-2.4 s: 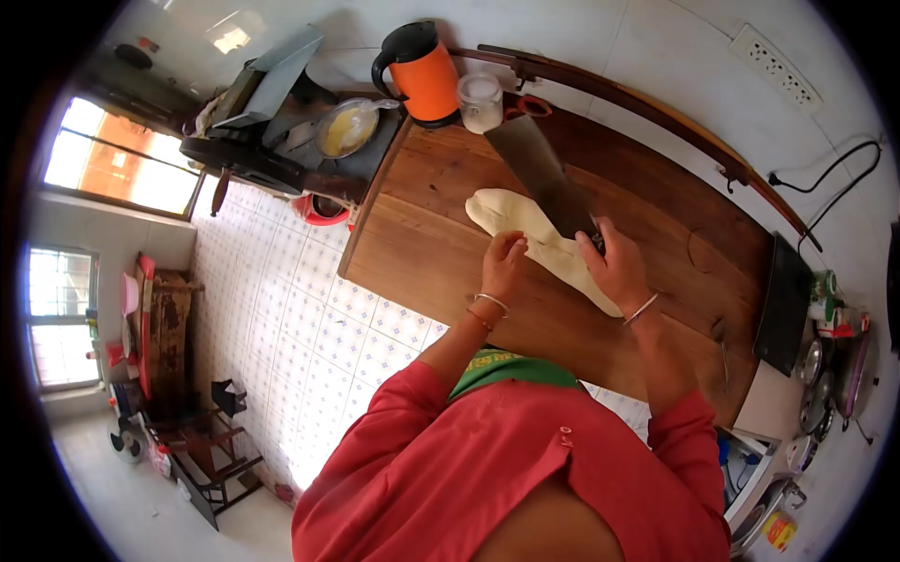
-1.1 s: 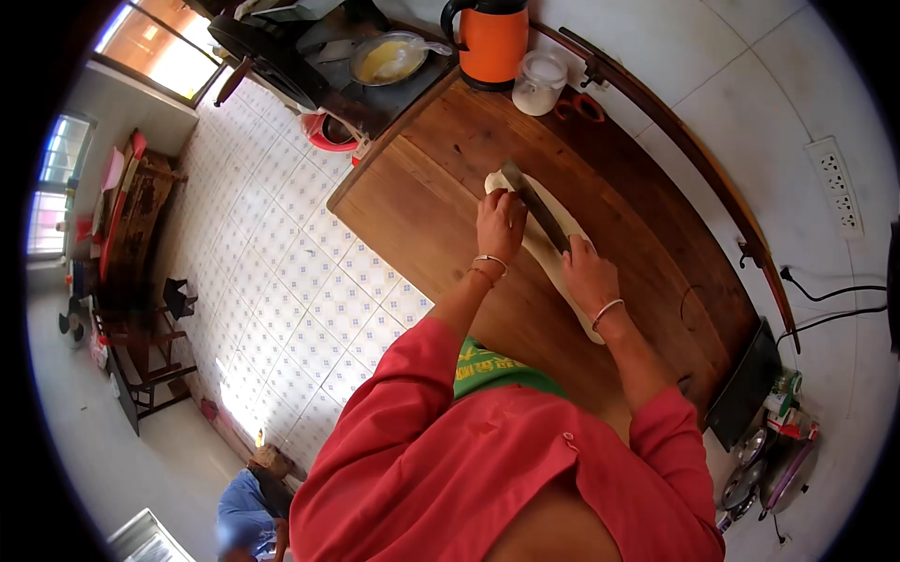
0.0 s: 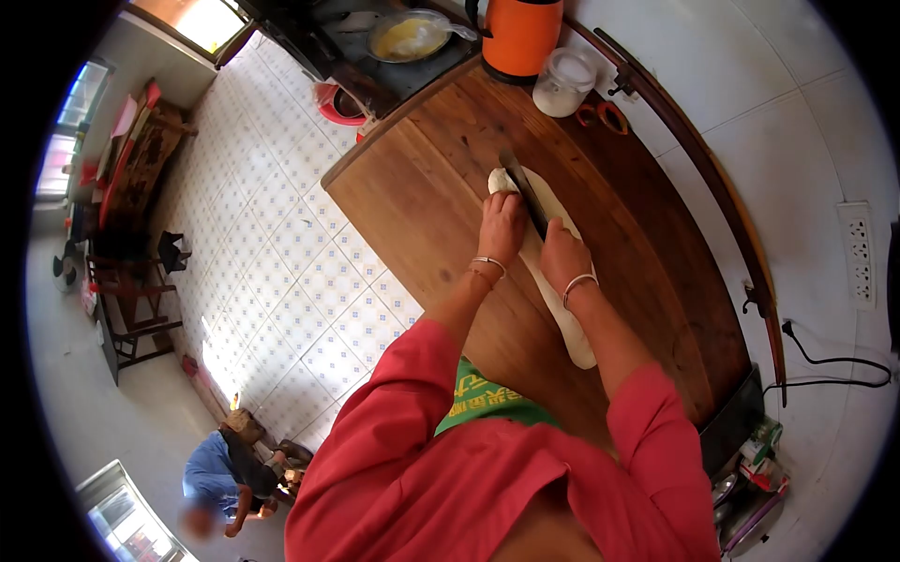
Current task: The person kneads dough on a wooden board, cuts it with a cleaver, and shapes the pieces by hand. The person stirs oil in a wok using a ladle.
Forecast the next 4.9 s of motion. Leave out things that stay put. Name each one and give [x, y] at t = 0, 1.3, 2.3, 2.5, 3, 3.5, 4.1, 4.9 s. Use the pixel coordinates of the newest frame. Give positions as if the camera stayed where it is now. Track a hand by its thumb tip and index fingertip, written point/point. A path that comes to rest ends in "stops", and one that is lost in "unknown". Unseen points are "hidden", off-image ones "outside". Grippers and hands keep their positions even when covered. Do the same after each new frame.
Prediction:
metal cleaver with wooden handle: [529, 200] [572, 277] [589, 325] [591, 331] [611, 353] [521, 267] [384, 89] outside
left hand: [521, 213]/[520, 200] [566, 310]/[567, 295] [584, 361]/[592, 349] [577, 365]/[586, 353] [587, 363]/[582, 347] [460, 201]/[477, 198] [334, 52]/[340, 60] [389, 85]/[392, 91]
right hand: [551, 241]/[554, 233] [599, 323]/[601, 316] [610, 371]/[613, 364] [611, 373]/[613, 366] [615, 399]/[619, 398] [542, 322]/[544, 315] [394, 129]/[405, 129] outside

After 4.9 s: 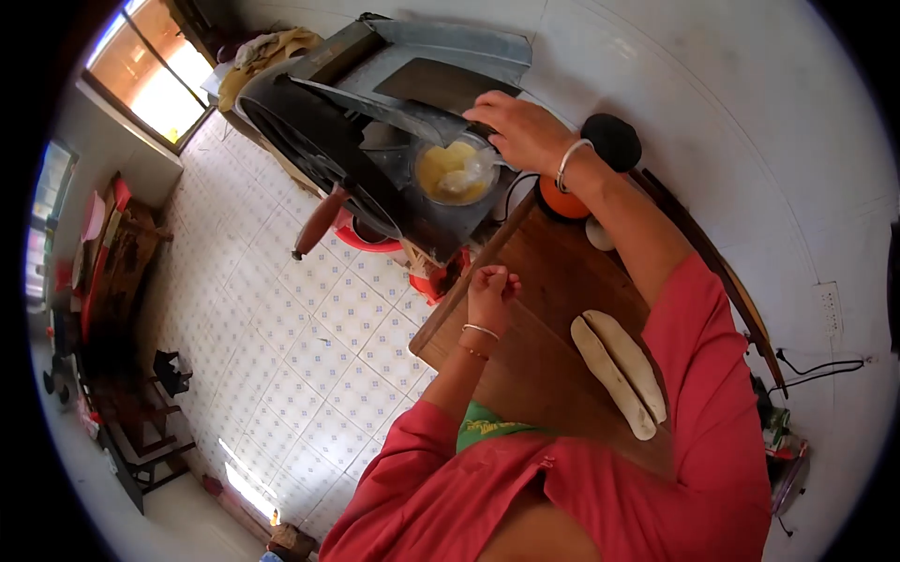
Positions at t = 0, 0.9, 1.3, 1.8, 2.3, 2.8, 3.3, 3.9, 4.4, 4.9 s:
metal cleaver with wooden handle: [444, 90] [487, 114] [487, 114] [487, 114] [487, 114] [487, 114] [487, 114] [487, 114] [487, 114] hidden
long dough strip with tapered ends: [627, 358] [627, 360] [638, 337] [643, 325] [637, 337] stops
long dough strip with rounded ends: [610, 377] [610, 377] [610, 377] [610, 377] [610, 377] [614, 398] [604, 419] [607, 422] [615, 434] [632, 448]
left hand: [501, 266]/[504, 271] [633, 357]/[641, 347] [673, 305]/[673, 287] [687, 306]/[688, 289] [657, 354]/[669, 336] [604, 399]/[616, 380] [571, 417]/[589, 404] [570, 406]/[591, 395] [570, 412]/[594, 404] [610, 412]/[620, 399]
right hand: [493, 135]/[469, 117] [644, 387]/[660, 375] [688, 338]/[697, 330] [684, 321]/[693, 312] [667, 361]/[679, 345] [618, 402]/[631, 385] [598, 417]/[610, 404] [579, 413]/[601, 400] [584, 418]/[599, 405] [611, 440]/[626, 433]

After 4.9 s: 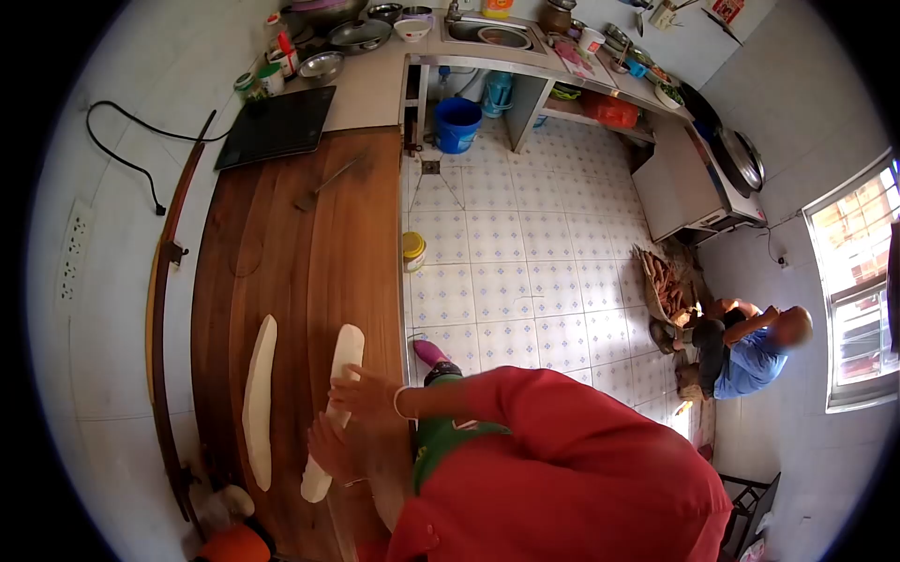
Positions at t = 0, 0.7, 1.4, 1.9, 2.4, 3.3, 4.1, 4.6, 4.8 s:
long dough strip with rounded ends: [335, 413] [333, 405] [398, 306] stops
metal bowl of chopped greens: [669, 96] [669, 96] [669, 96] [669, 96] [669, 96] [669, 96] [647, 90] [610, 69] [608, 67]
left hand: [331, 424]/[315, 414] [323, 403]/[314, 398] [582, 127]/[590, 138] [643, 98]/[646, 102] [675, 104]/[676, 107] [658, 82]/[656, 84] [635, 77]/[634, 80] [589, 59]/[588, 62] [593, 49]/[587, 50]
right hand: [349, 416]/[332, 399] [353, 379]/[336, 363] [601, 131]/[589, 130] [651, 102]/[644, 103] [695, 120]/[688, 121] [695, 103]/[690, 105] [662, 83]/[658, 86] [629, 64]/[626, 66] [633, 67]/[630, 70]

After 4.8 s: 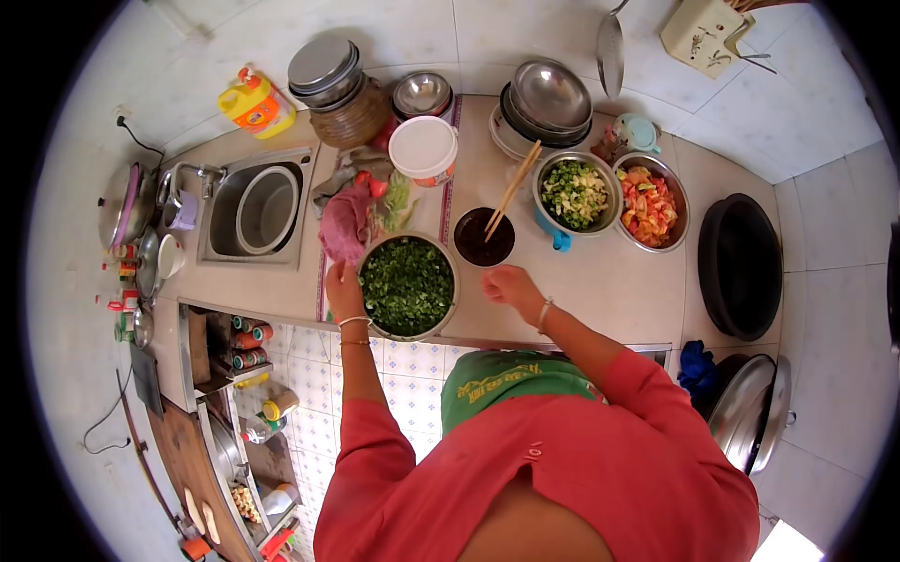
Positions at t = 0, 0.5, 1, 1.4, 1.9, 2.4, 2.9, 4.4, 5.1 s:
small bowl of dark sauce with chopsticks: [484, 237] [485, 237] [489, 250] [533, 307] [655, 316] [689, 283] stops
left hand: [347, 263]/[343, 258] [487, 194]/[479, 182] [505, 218]/[502, 219] [537, 276]/[537, 269] [662, 292]/[660, 288] [686, 256]/[684, 253] [676, 262]/[671, 256] [657, 217]/[661, 232] [570, 177]/[577, 190]
right hand: [489, 271]/[483, 275] [505, 247]/[515, 238] [513, 254]/[516, 238] [557, 301]/[546, 283] [667, 313]/[659, 304] [703, 295]/[697, 288] [705, 306]/[695, 301] [758, 160]/[746, 155] outside

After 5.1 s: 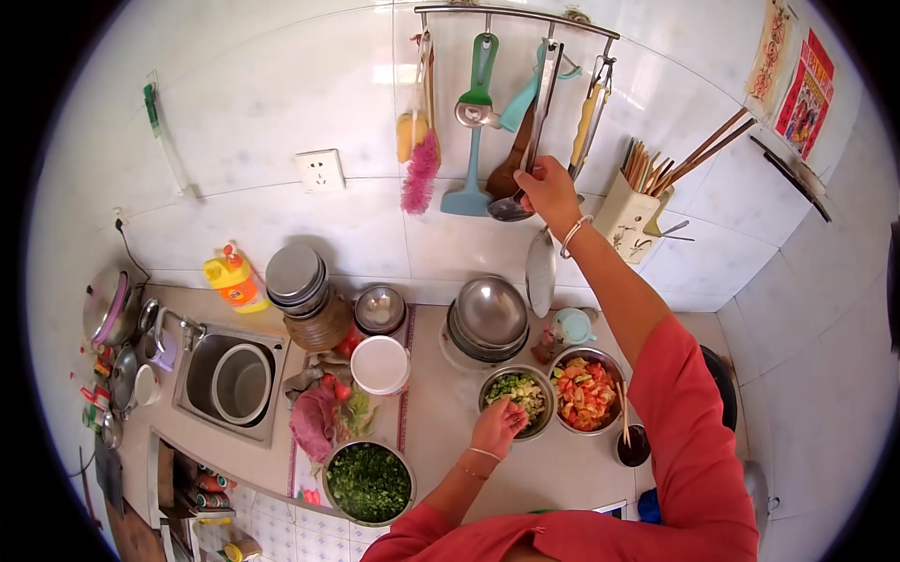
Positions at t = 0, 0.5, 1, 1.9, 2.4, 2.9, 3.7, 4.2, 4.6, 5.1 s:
long steel ladle: [523, 176] [552, 257] [650, 462] [631, 515] [644, 520] [655, 498] [669, 494] [691, 483] [714, 481] [708, 446]
blue cloth: [648, 506] [648, 506] [648, 506] [648, 501] [643, 503] [612, 514] [660, 507] [645, 512] stops
left hand: [504, 397]/[510, 408] [541, 406]/[545, 418] [646, 482]/[659, 502] [627, 541]/[623, 533] [638, 545]/[639, 538] [641, 528]/[642, 519] [647, 528]/[653, 517] [685, 518]/[683, 506] [663, 505]/[662, 502] [622, 454]/[622, 457]
right hand: [519, 170]/[525, 166] [565, 256]/[564, 251] [645, 454]/[651, 442] [659, 509]/[668, 503] [677, 492]/[678, 489] [659, 501]/[653, 502] [670, 507]/[680, 501] [667, 539]/[657, 531] [697, 525]/[694, 523] [706, 479]/[707, 474]

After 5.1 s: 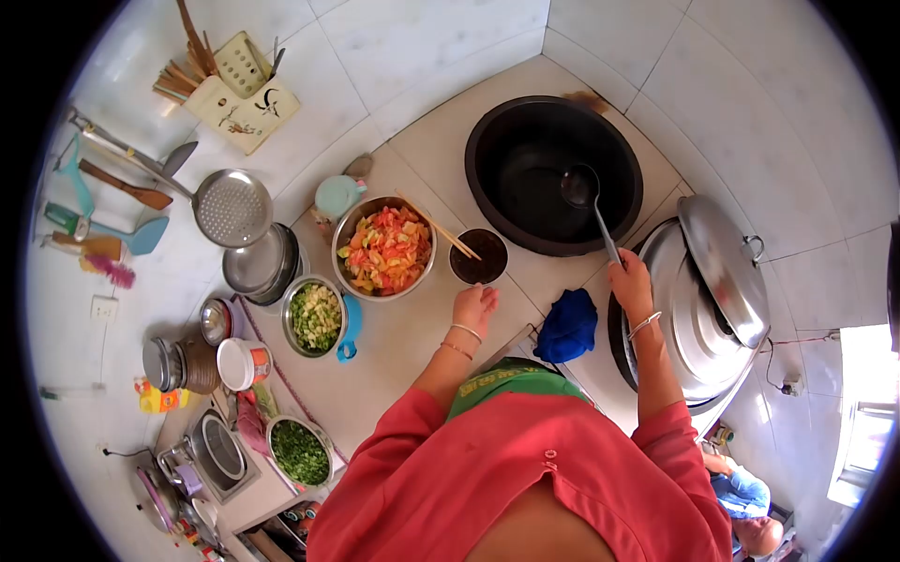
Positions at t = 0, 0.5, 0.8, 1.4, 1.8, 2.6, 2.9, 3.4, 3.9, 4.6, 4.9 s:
long steel ladle: [595, 212] [565, 180] [555, 178] [590, 194] [545, 177] [566, 189] [546, 189] [589, 209] [547, 180] [562, 173] [544, 172]
left hand: [478, 283]/[483, 284] [480, 287]/[485, 288] [479, 292]/[485, 292] [497, 289]/[504, 291] [491, 290]/[498, 291] [506, 285]/[513, 285] [498, 287]/[505, 287] [506, 290]/[513, 291] [493, 291]/[500, 292] [498, 293]/[505, 292] [488, 290]/[495, 289]
right hand: [613, 260]/[613, 250] [591, 203]/[590, 196] [576, 198]/[573, 193] [617, 220]/[610, 213] [576, 203]/[566, 193] [596, 216]/[589, 208] [574, 210]/[568, 204] [615, 232]/[611, 226] [575, 206]/[571, 200] [589, 199]/[583, 190] [572, 195]/[567, 190]

